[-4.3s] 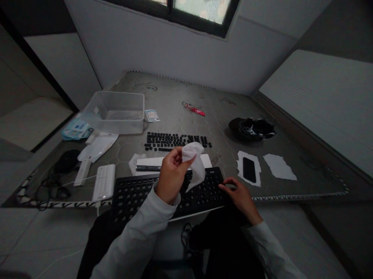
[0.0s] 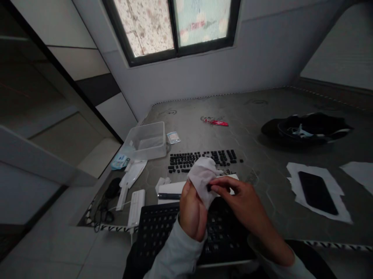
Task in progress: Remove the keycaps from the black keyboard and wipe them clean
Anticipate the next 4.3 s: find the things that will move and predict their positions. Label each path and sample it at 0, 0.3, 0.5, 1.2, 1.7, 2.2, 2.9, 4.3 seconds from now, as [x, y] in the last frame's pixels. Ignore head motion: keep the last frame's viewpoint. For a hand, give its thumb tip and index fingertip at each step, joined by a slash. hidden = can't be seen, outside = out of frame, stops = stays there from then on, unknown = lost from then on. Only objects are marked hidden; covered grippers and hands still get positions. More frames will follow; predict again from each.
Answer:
white cleaning wipe: [203, 175] [209, 174] [215, 177] [210, 183] [214, 189] [211, 186] [211, 183] [213, 182]
small black keycap: [209, 187] hidden hidden hidden hidden hidden [212, 177] [216, 178]
left hand: [202, 177]/[201, 168] [218, 187]/[211, 170] [220, 183]/[218, 176] [212, 178]/[210, 174] [212, 180]/[210, 175] [209, 176]/[210, 173] [213, 179]/[211, 175] [215, 182]/[214, 174]
right hand: [213, 186]/[210, 184] [217, 181]/[214, 178] [221, 181]/[217, 179] [217, 179]/[211, 176] [218, 180]/[219, 179] [222, 178]/[220, 179] [220, 181]/[214, 177] [218, 181]/[214, 175]

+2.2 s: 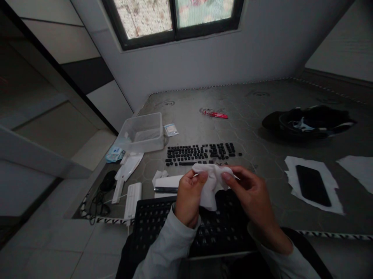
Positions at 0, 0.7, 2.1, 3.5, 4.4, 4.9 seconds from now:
left hand: [210, 171]/[209, 167] [213, 174]/[211, 170] [215, 177]/[215, 168] [217, 182]/[215, 174] [218, 178]/[215, 168] [219, 178]/[215, 170]
right hand: [223, 174]/[220, 174] [221, 177]/[214, 172] [218, 176]/[214, 169] [218, 180]/[220, 168] [221, 179]/[214, 170] [221, 179]/[212, 169]

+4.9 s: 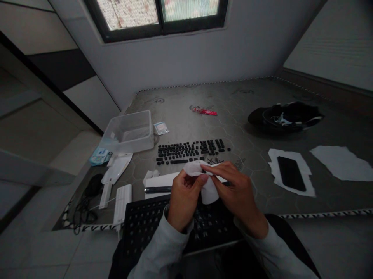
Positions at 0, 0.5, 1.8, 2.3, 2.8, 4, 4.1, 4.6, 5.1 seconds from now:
small black keycap: [204, 171] [200, 169] [263, 220] [250, 214] [248, 214] [249, 214] [249, 213] [248, 212] hidden
left hand: [209, 174]/[204, 166] [203, 171]/[200, 166] [207, 182]/[204, 180] stops
right hand: [210, 175]/[201, 166] [209, 174]/[203, 172] [264, 223]/[261, 221] [251, 212]/[254, 218] [250, 213]/[253, 219] [250, 212]/[253, 216] [251, 211]/[252, 214] [250, 211]/[252, 214] [250, 212]/[258, 209]

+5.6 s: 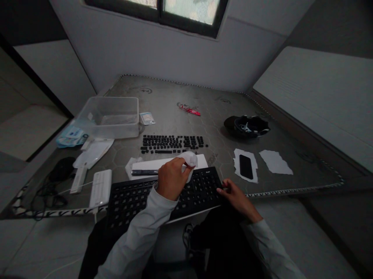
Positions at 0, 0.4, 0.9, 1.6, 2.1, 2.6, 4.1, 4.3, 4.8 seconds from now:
white cleaning wipe: [189, 161] [189, 160] [188, 160] [184, 158] [178, 156] [182, 149] [190, 153] [191, 155] [188, 153]
small black keycap: [206, 146] [206, 146] [206, 146] [206, 146] [206, 144] [210, 136] [191, 153] hidden hidden
left hand: [191, 166]/[189, 164] [192, 165]/[189, 164] [190, 165]/[187, 163] [185, 162]/[180, 166] [178, 162]/[175, 166] [178, 149]/[178, 148] [196, 155]/[195, 152] [193, 154]/[191, 151] [191, 154]/[188, 152]
right hand: [217, 189]/[224, 189] [217, 189]/[223, 189] [219, 187]/[229, 190] [221, 156]/[223, 157] [205, 144]/[207, 145] [211, 136]/[210, 136] [204, 159]/[204, 163] [206, 152]/[207, 151] [194, 155]/[191, 153]

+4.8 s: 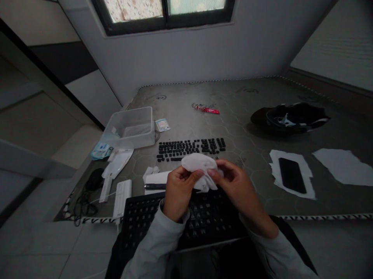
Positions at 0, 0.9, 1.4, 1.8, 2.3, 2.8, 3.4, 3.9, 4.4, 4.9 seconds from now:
white cleaning wipe: [200, 167] [199, 165] [199, 165] [199, 168] [199, 167] [203, 166] [203, 167] [200, 171] [204, 173] [208, 174]

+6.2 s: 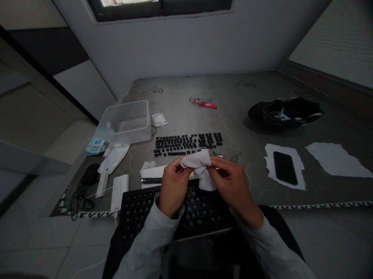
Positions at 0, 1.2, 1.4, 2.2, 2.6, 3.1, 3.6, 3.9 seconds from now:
right hand: [209, 166]/[198, 161] [201, 168]/[201, 171] [205, 164]/[201, 162] [207, 165]/[204, 156] [201, 171]/[199, 161] [203, 171]/[199, 163] [205, 168]/[206, 161] [208, 166]/[209, 163]

